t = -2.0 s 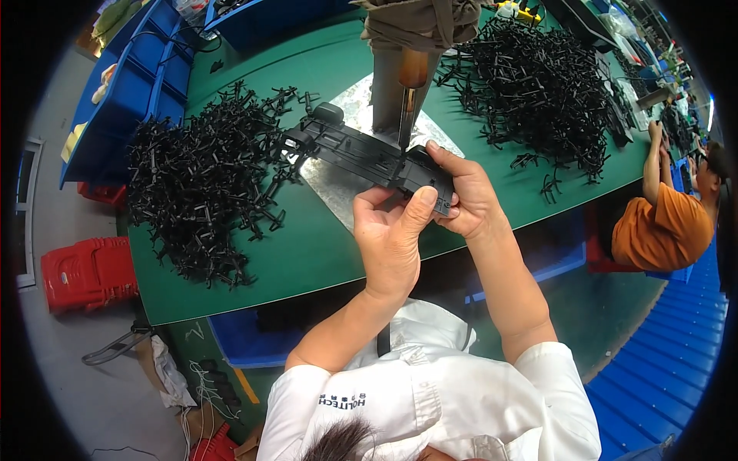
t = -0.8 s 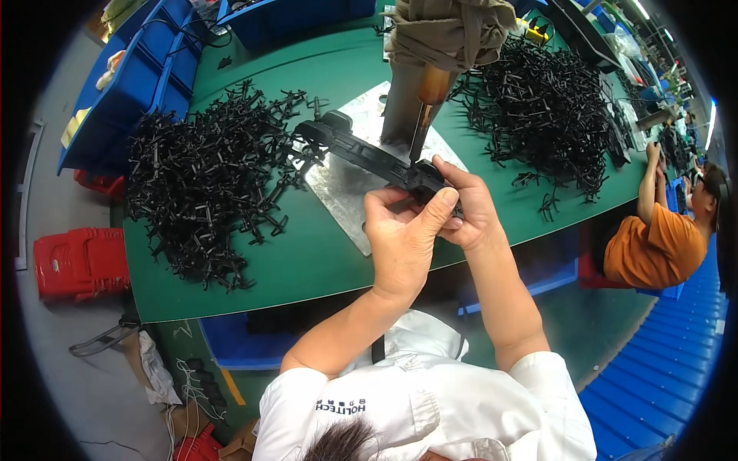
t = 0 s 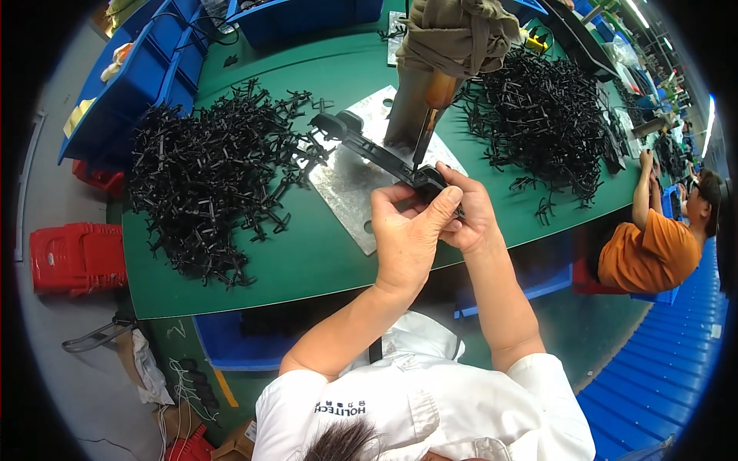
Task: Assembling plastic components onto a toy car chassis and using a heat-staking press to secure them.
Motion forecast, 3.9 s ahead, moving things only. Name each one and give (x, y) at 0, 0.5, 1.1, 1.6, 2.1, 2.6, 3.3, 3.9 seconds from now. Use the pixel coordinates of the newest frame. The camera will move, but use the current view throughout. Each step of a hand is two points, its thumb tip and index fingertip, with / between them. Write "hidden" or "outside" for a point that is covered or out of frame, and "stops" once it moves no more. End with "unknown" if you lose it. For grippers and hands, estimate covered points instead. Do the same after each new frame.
black toy car chassis: (383, 157) (378, 209) (311, 289) (232, 362) (230, 364) hidden hidden hidden
left hand: (454, 191)/(417, 187) (418, 266)/(395, 236) (347, 350)/(323, 316) (271, 384)/(252, 373) (259, 380)/(246, 371) (258, 340)/(261, 340) (284, 315)/(282, 311) (248, 257)/(233, 251)
right hand: (444, 163)/(427, 176) (446, 202)/(422, 214) (379, 293)/(358, 298) (367, 309)/(357, 308) (376, 294)/(369, 298) (397, 297)/(390, 294) (543, 188)/(548, 160) (481, 263)/(479, 257)

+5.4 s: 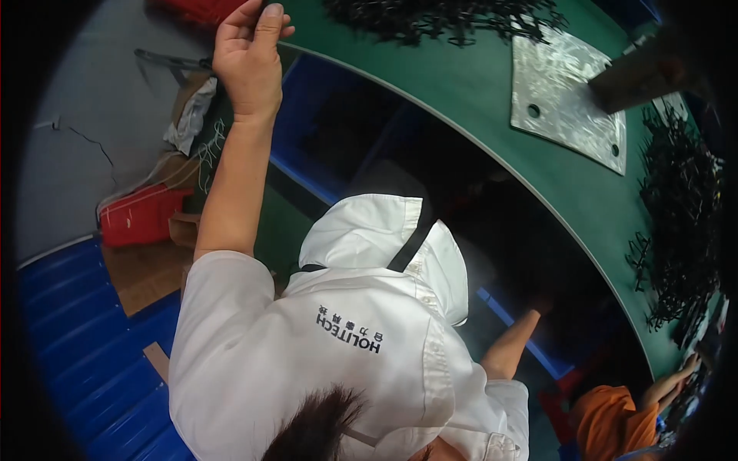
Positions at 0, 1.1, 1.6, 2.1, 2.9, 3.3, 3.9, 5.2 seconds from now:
black toy car chassis: hidden hidden (543, 320) (511, 332) (558, 342) (579, 333) (643, 218) (640, 256)
black toy car chassis: hidden hidden (533, 306) (507, 324) (525, 290) (525, 290) (525, 290) (494, 280)
small black plastic axle piece: hidden (269, 157) (334, 115) (518, 259) (533, 278) (531, 278) (514, 262) (505, 218)
left hand: (269, 13)/(258, 5) (274, 150)/(273, 152) (336, 121)/(349, 119) (503, 257)/(519, 256) (528, 279)/(533, 280) (526, 277)/(532, 279) (504, 263)/(516, 264) (491, 224)/(507, 213)
right hand: (536, 284)/(542, 284) (560, 329)/(558, 324) (531, 341)/(547, 326) (498, 370)/(512, 356) (536, 350)/(535, 340) (566, 351)/(561, 342) (653, 249)/(657, 254) (527, 289)/(524, 271)

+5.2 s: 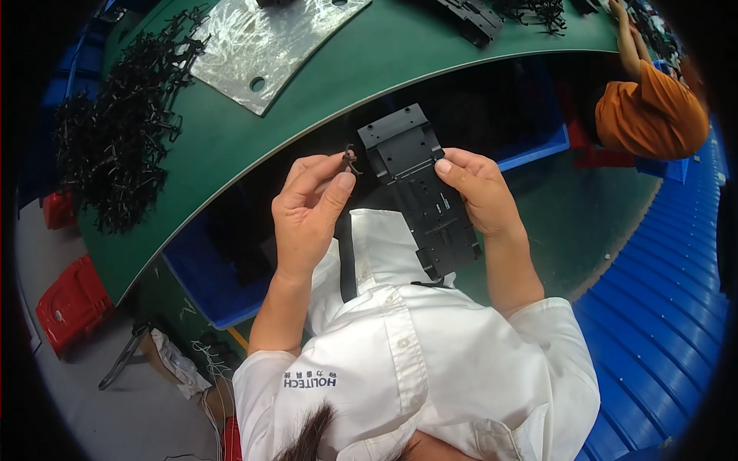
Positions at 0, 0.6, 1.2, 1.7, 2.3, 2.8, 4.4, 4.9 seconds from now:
black toy car chassis: (420, 190) (436, 174) (439, 162) (437, 157) (431, 154) (429, 149) (424, 157) (424, 160)
small black plastic axle piece: (351, 160) (370, 192) (431, 218) (383, 190) (401, 189) (414, 198) (412, 213) (417, 215)
left hand: (349, 179)/(346, 155) (370, 215)/(362, 189) (418, 226)/(423, 208) (384, 208)/(373, 186) (409, 194)/(398, 178) (404, 183)/(392, 172) (403, 202)/(384, 172) (416, 232)/(402, 200)
right hand: (442, 164)/(423, 157) (464, 144)/(448, 145) (469, 133)/(455, 130) (467, 130)/(453, 128) (459, 125)/(448, 124) (459, 119)/(446, 119) (458, 133)/(442, 134) (450, 177)/(436, 167)

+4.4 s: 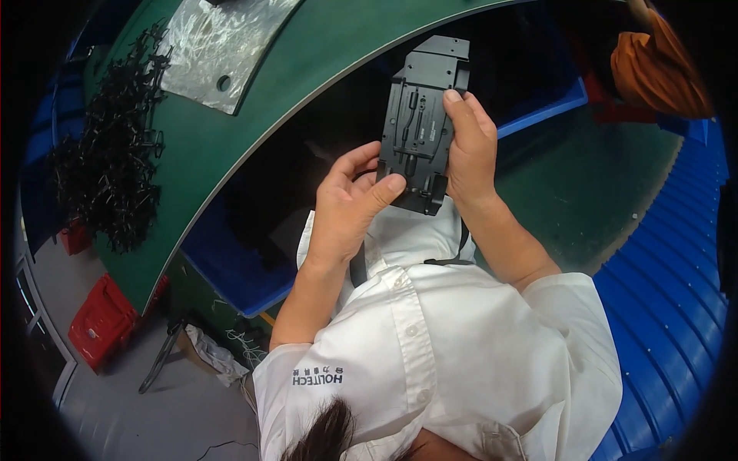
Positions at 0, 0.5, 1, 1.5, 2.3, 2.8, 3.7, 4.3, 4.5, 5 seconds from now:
black toy car chassis: (422, 124) (421, 128) (415, 122) (446, 131) (483, 166) (464, 189) (422, 191) (414, 185) (413, 184) (405, 189)
small black plastic axle piece: (414, 188) (419, 190) (425, 193) (456, 194) (484, 190) hidden hidden hidden hidden hidden
left hand: (401, 178)/(379, 147) (419, 209)/(401, 175) (411, 183)/(394, 164) (442, 183)/(423, 158) (467, 180)/(465, 158) (461, 210)/(461, 155) (415, 131)/(408, 110) (407, 127)/(400, 110) (409, 124)/(405, 104) (402, 130)/(394, 110)
right hand: (454, 94)/(436, 97) (451, 145)/(435, 134) (443, 189)/(432, 154) (478, 192)/(461, 166) (515, 188)/(502, 178) (506, 146)/(491, 160) (467, 130)/(449, 106) (477, 123)/(442, 106) (467, 120)/(439, 107) (456, 123)/(428, 111)

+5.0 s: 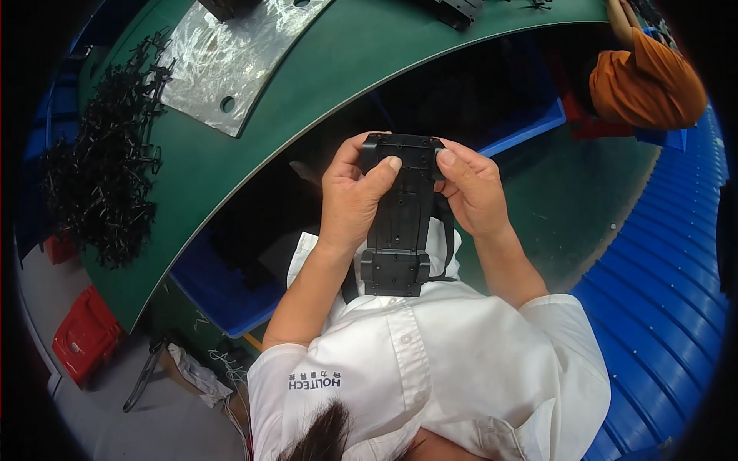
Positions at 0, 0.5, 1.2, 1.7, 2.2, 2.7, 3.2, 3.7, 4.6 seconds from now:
black toy car chassis: (399, 214) (395, 219) (392, 222) (390, 225) (398, 207) (358, 163) (309, 119) (306, 94) (305, 83)
left hand: (396, 159)/(388, 139) (393, 165)/(382, 145) (374, 170)/(377, 153) (352, 159)/(374, 159) (350, 133)/(375, 130) unknown
right hand: (448, 153)/(421, 141) (439, 156)/(413, 146) (432, 154)/(407, 147) (423, 154)/(402, 152) (434, 124)/(410, 127) (375, 35)/(347, 60) (322, 2)/(301, 28) outside/(291, 11) outside/(298, 2)

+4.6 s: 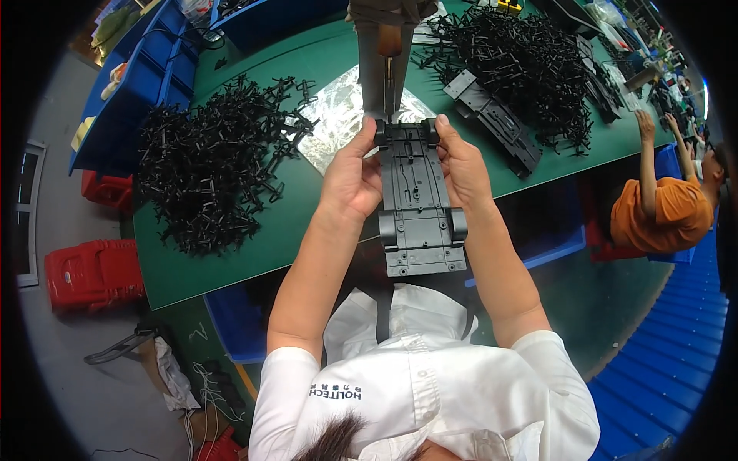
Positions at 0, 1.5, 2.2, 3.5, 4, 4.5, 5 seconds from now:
black toy car chassis: (416, 194) (415, 190) (415, 187) (410, 173) (410, 165) (396, 210) (387, 202)
left hand: (368, 118)/(389, 129) (368, 114)/(386, 125) (369, 113)/(387, 125) (369, 108)/(387, 122) (371, 109)/(388, 125) (346, 140)/(364, 148) (341, 127)/(357, 133)
right hand: (440, 117)/(428, 130) (442, 116)/(427, 128) (442, 115)/(428, 124) (439, 111)/(429, 125) (439, 113)/(430, 124) (419, 134)/(400, 143) (414, 127)/(400, 133)

